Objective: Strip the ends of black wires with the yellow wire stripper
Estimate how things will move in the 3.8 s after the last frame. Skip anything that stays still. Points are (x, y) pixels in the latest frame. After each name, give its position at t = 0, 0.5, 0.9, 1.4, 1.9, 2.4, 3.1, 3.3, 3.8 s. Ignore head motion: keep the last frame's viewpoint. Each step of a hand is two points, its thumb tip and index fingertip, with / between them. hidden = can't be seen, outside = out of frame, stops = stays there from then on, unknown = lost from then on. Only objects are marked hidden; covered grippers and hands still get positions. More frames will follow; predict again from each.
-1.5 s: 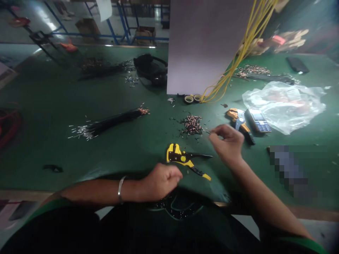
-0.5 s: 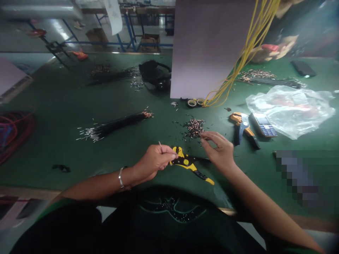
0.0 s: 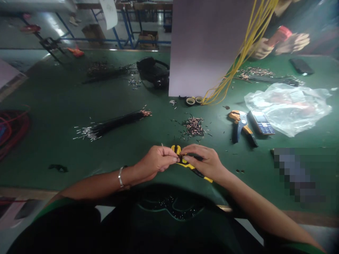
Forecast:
yellow and black wire stripper: (185, 162) (185, 162) (185, 162) (186, 161) (193, 142) (181, 145) (177, 149) (177, 150) (175, 156)
short black wire: (169, 155) (173, 158) (168, 151) (161, 145) (156, 138) (158, 142) (161, 147) (161, 148) (157, 149)
left hand: (178, 160)/(178, 161) (177, 161)/(179, 164) (175, 154)/(175, 157) (172, 148)/(171, 150) (165, 139)/(167, 140) (169, 144)/(167, 149) (171, 149)/(169, 155) (171, 151)/(170, 157) (175, 155)/(169, 159)
right hand: (185, 157)/(181, 156) (184, 155)/(188, 160) (189, 147)/(193, 155) (192, 168)/(191, 156) (202, 154)/(189, 146) (192, 166)/(178, 148) (183, 168)/(175, 158) (182, 170)/(173, 159) (185, 170)/(177, 150)

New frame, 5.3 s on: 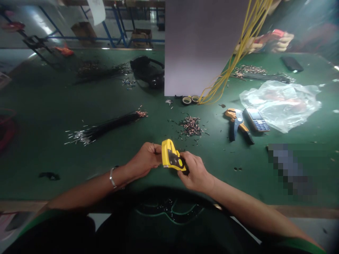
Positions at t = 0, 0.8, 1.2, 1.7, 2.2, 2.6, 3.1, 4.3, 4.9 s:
yellow and black wire stripper: (175, 159) (178, 150) (183, 143) (183, 140) (186, 138) (191, 140) (188, 147) (185, 153) (184, 155)
short black wire: (157, 152) (159, 147) (160, 144) (160, 138) (161, 136) (149, 132) (148, 131) (150, 135) (151, 135)
left hand: (171, 162)/(164, 164) (171, 153)/(170, 152) (170, 150)/(172, 145) (169, 141)/(169, 139) (169, 140)/(169, 137) (160, 138)/(160, 135) (156, 140)/(158, 138) (157, 144)/(158, 143) (156, 145)/(158, 143)
right hand: (181, 169)/(176, 156) (182, 160)/(180, 154) (183, 154)/(183, 151) (183, 152)/(183, 149) (183, 151)/(184, 147) (189, 157)/(185, 147) (191, 168)/(180, 156) (188, 175)/(178, 163) (186, 177)/(179, 167)

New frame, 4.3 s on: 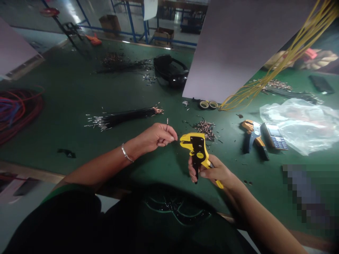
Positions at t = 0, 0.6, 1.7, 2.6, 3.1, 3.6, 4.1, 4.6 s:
yellow and black wire stripper: (200, 155) (199, 156) (195, 158) (205, 164) (211, 155) (205, 147) (200, 137) (200, 138)
short black wire: (168, 131) (169, 131) (171, 134) (174, 144) (170, 139) (167, 135) (173, 147) (174, 149)
left hand: (174, 141)/(176, 140) (172, 142)/(174, 140) (176, 144)/(177, 142) (181, 151)/(181, 150) (179, 145)/(177, 146) (175, 142)/(174, 143) (180, 154)/(179, 155) (179, 156)/(180, 158)
right hand: (200, 176)/(191, 163) (199, 177)/(191, 167) (190, 176)/(190, 170) (201, 186)/(199, 180) (210, 180)/(202, 168) (199, 165)/(196, 152) (190, 149)/(192, 141) (189, 153)/(192, 146)

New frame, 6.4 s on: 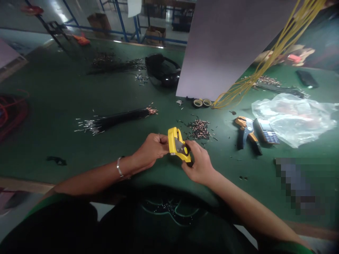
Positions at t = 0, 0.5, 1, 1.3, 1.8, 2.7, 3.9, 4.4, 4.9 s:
yellow and black wire stripper: (179, 147) (178, 150) (177, 151) (175, 153) (174, 156) (174, 174) (178, 150) stops
left hand: (179, 150)/(172, 152) (179, 153)/(173, 150) (179, 150)/(173, 151) (180, 149)/(170, 152) (175, 147)/(169, 152) (176, 144)/(174, 145) (178, 146)/(174, 145) (181, 149)/(175, 149) (181, 150)/(175, 150)
right hand: (185, 161)/(181, 145) (185, 161)/(181, 146) (184, 161)/(180, 149) (185, 160)/(181, 150) (185, 162)/(181, 148) (182, 172)/(178, 155) (184, 160)/(184, 144) (185, 161)/(183, 145) (185, 160)/(183, 147)

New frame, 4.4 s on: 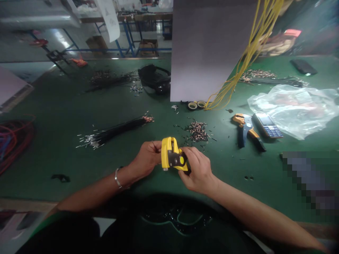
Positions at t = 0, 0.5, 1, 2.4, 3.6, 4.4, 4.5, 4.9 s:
yellow and black wire stripper: (175, 157) (174, 157) (175, 157) (199, 137) (196, 168) (196, 172) stops
left hand: (176, 156)/(171, 156) (176, 156)/(171, 157) (174, 156)/(171, 156) (169, 147)/(169, 146) (171, 159)/(172, 158) (170, 161)/(172, 160) stops
right hand: (183, 167)/(178, 151) (183, 166)/(179, 153) (183, 167)/(180, 155) (193, 151)/(191, 142) (200, 195)/(188, 181) (199, 198)/(195, 191) (198, 198)/(195, 192) (196, 196)/(194, 190)

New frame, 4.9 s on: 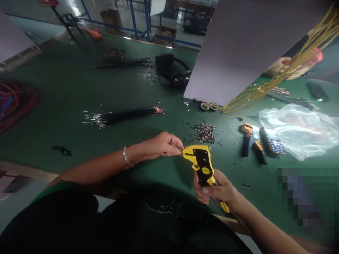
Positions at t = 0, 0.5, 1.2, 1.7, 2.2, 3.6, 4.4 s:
yellow and black wire stripper: (204, 169) (205, 171) (206, 171) (204, 168) (218, 161) (198, 159) (208, 157)
short black wire: (173, 143) (174, 146) (174, 146) (173, 146) (174, 147) (171, 136) (170, 134)
left hand: (181, 154)/(183, 155) (181, 157)/(181, 156) (184, 156)/(182, 156) (184, 156)/(182, 155) (184, 156)/(182, 156) (183, 141)/(177, 142) (183, 140)/(176, 141)
right hand: (202, 191)/(199, 186) (204, 195)/(200, 189) (205, 193)/(202, 187) (207, 194)/(201, 184) (225, 187)/(217, 173) (198, 176)/(196, 162) (199, 172)/(198, 159)

